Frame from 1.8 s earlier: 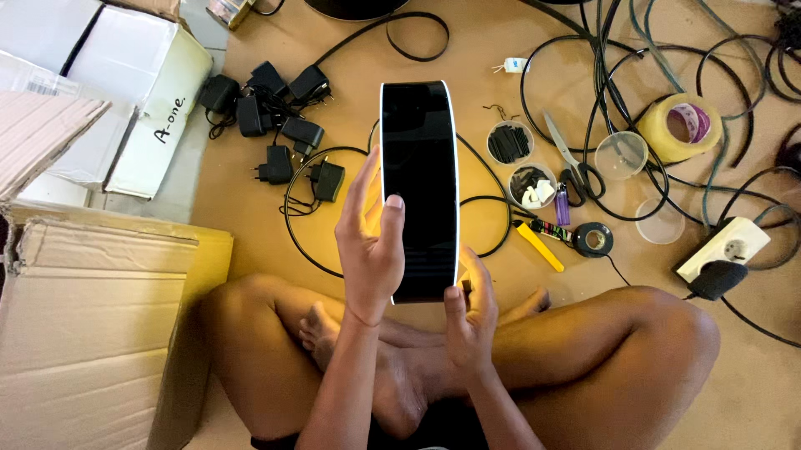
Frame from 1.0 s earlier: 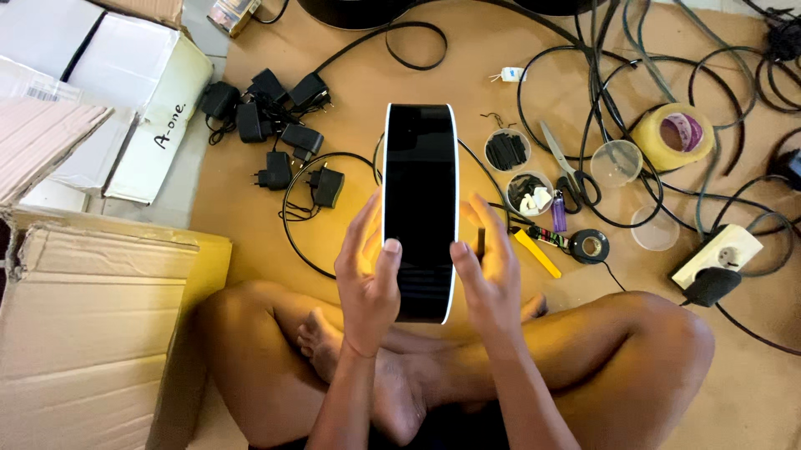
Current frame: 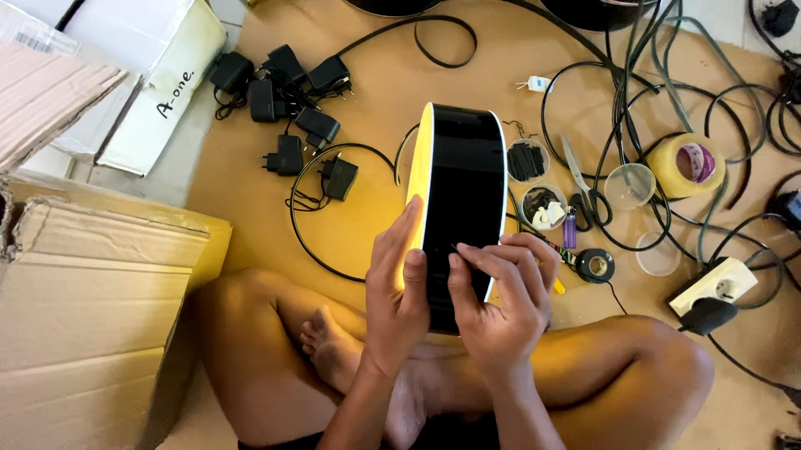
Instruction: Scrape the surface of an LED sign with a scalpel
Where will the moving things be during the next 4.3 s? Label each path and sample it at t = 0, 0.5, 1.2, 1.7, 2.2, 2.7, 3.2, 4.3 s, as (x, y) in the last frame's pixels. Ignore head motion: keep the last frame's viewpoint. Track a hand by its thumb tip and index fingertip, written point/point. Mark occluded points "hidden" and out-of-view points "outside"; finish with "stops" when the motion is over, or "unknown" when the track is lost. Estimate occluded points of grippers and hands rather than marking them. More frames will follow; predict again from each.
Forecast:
small scalpel blade: (456, 249) (439, 253) (439, 249) (443, 246) (442, 250) (439, 253) (443, 250) (438, 258)
right hand: (459, 250)/(463, 251) (452, 250)/(448, 255) (447, 247)/(447, 249) (453, 244)/(450, 245) (453, 247)/(450, 250) (448, 249)/(448, 254) (454, 246)/(451, 249) (445, 254)/(445, 257)

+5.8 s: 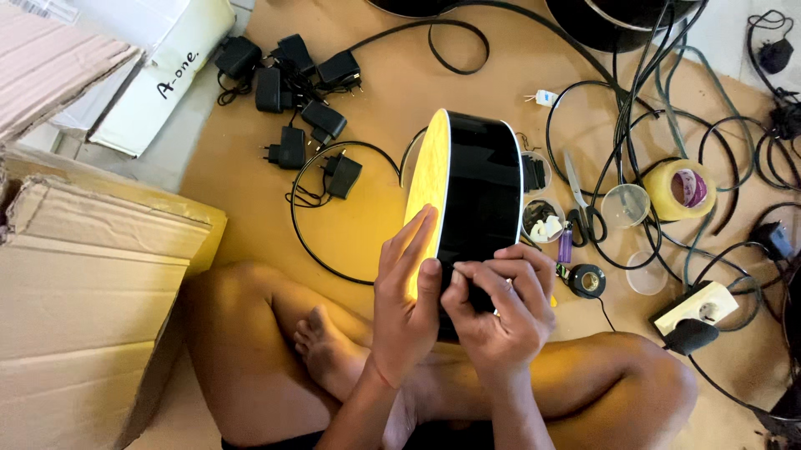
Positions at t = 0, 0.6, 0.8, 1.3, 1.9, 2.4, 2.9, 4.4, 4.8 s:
small scalpel blade: (452, 265) (453, 260) (450, 268) (452, 263) (452, 264) (446, 268) (503, 276) (452, 277) (450, 276)
left hand: (431, 262)/(432, 213) (431, 261)/(433, 213) (431, 265)/(432, 216) (431, 262)/(432, 213) (430, 262)/(432, 214) (429, 265)/(430, 217) (461, 274)/(432, 219) (436, 286)/(430, 226) (438, 281)/(430, 225)
right hand: (464, 261)/(461, 266) (461, 260)/(462, 260) (461, 266)/(460, 270) (462, 261)/(463, 263) (464, 261)/(461, 262) (459, 268)/(455, 270) (504, 284)/(513, 284) (460, 276)/(459, 278) (459, 279)/(456, 278)

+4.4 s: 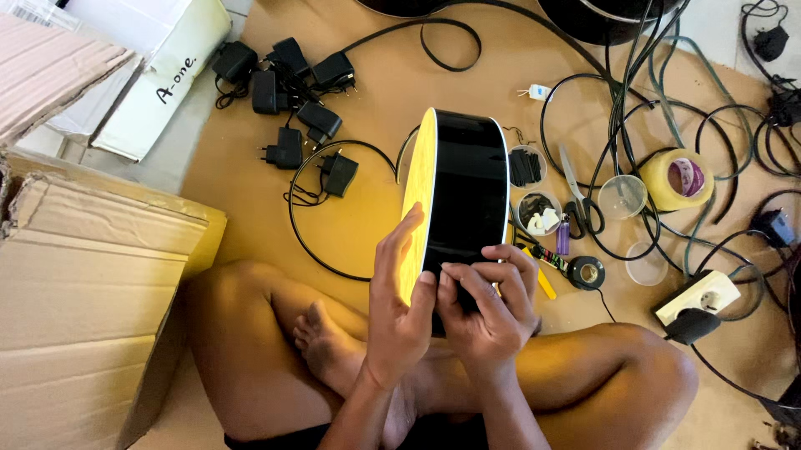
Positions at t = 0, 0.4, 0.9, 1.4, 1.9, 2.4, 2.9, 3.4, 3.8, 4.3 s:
round black LED sign: (456, 220) (455, 217) (455, 216) (453, 219) (454, 219) (459, 224) (465, 234) (465, 241) (462, 250) (461, 255)
small scalpel blade: (442, 266) (441, 265) (441, 262) (438, 262) (441, 262) (477, 263) hidden hidden hidden hidden
left hand: (426, 275)/(420, 216) (428, 270)/(420, 215) (426, 272)/(424, 215) (425, 271)/(421, 215) (426, 270)/(420, 215) (430, 272)/(418, 223) (376, 214)/(400, 221) (461, 250)/(421, 206) (492, 257)/(412, 175) (510, 237)/(433, 153)
right hand: (450, 265)/(449, 267) (449, 267)/(447, 267) (449, 263)/(449, 264) (446, 264)/(445, 262) (448, 260)/(448, 263) (482, 272)/(486, 268) (483, 292)/(489, 288) (476, 315)/(483, 309) (470, 330)/(477, 324) (459, 332)/(465, 326)

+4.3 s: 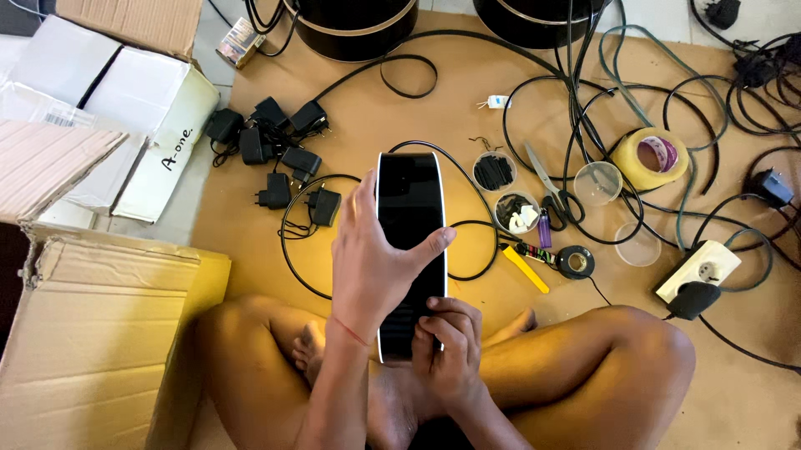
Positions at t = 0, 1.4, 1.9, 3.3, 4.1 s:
round black LED sign: (412, 256) (439, 297) (416, 238) (424, 233) (423, 240)
left hand: (449, 232)/(374, 172) (441, 273)/(404, 216) (409, 281)/(372, 217) (417, 296)/(383, 226) (454, 234)/(384, 178)
right hand: (424, 327)/(428, 321) (487, 285)/(485, 260) (456, 292)/(446, 236) (456, 305)/(459, 256) (459, 326)/(451, 272)

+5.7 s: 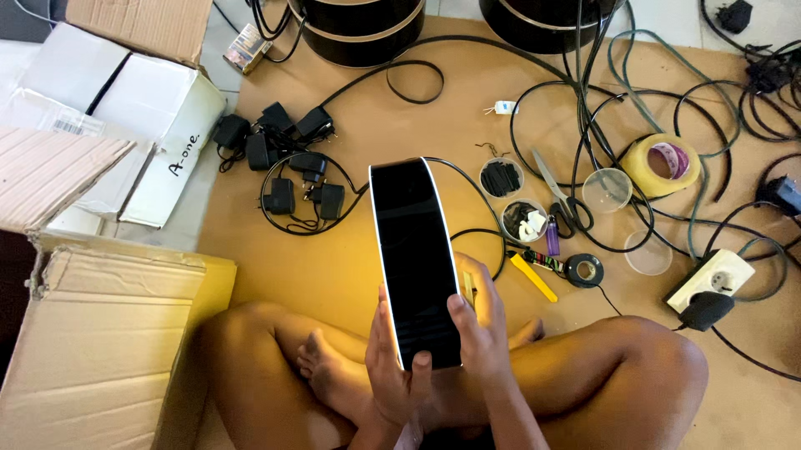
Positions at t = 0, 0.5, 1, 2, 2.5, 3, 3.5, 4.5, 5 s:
round black LED sign: (417, 262) (419, 275) (396, 247) (397, 258) stops
small scalpel blade: (472, 290) hidden hidden hidden (454, 282) (437, 280) (434, 277) (434, 278) (434, 287)
left hand: (421, 356)/(382, 305) (430, 381)/(386, 335) (398, 355)/(364, 305) (423, 296)/(362, 222) (403, 272)/(360, 233) stops
right hand: (454, 293)/(447, 259) (448, 261)/(438, 225) (433, 284)/(432, 237) (438, 329)/(440, 272) (455, 290)/(455, 268) (440, 280)/(440, 277) (440, 278)/(436, 274) (440, 278)/(436, 275) (441, 290)/(437, 283)

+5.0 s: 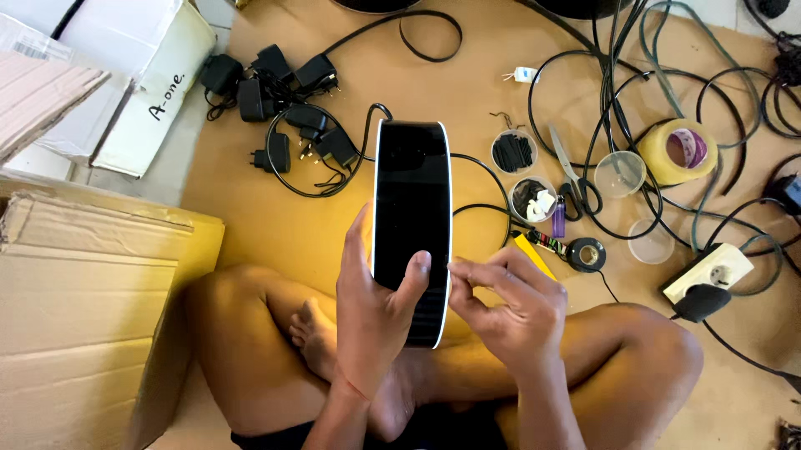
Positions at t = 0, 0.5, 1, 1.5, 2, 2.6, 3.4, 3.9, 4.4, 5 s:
small scalpel blade: (449, 266) (449, 255) (447, 266) (449, 255) (448, 268) (448, 266) (454, 261) (465, 291) (451, 261) (452, 258)
left hand: (419, 254)/(374, 204) (421, 252)/(378, 204) (417, 254)/(373, 205) (419, 253)/(376, 204) (417, 254)/(377, 204) (417, 252)/(377, 204) (417, 251)/(373, 204) (406, 240)/(370, 201) stops
right hand: (456, 270)/(453, 262) (456, 256)/(454, 253) (458, 267)/(449, 264) (457, 255)/(452, 251) (457, 271)/(453, 264) (457, 273)/(451, 268) (462, 264)/(461, 263) (469, 292)/(466, 291) (456, 263)/(456, 260) (459, 258)/(455, 252)

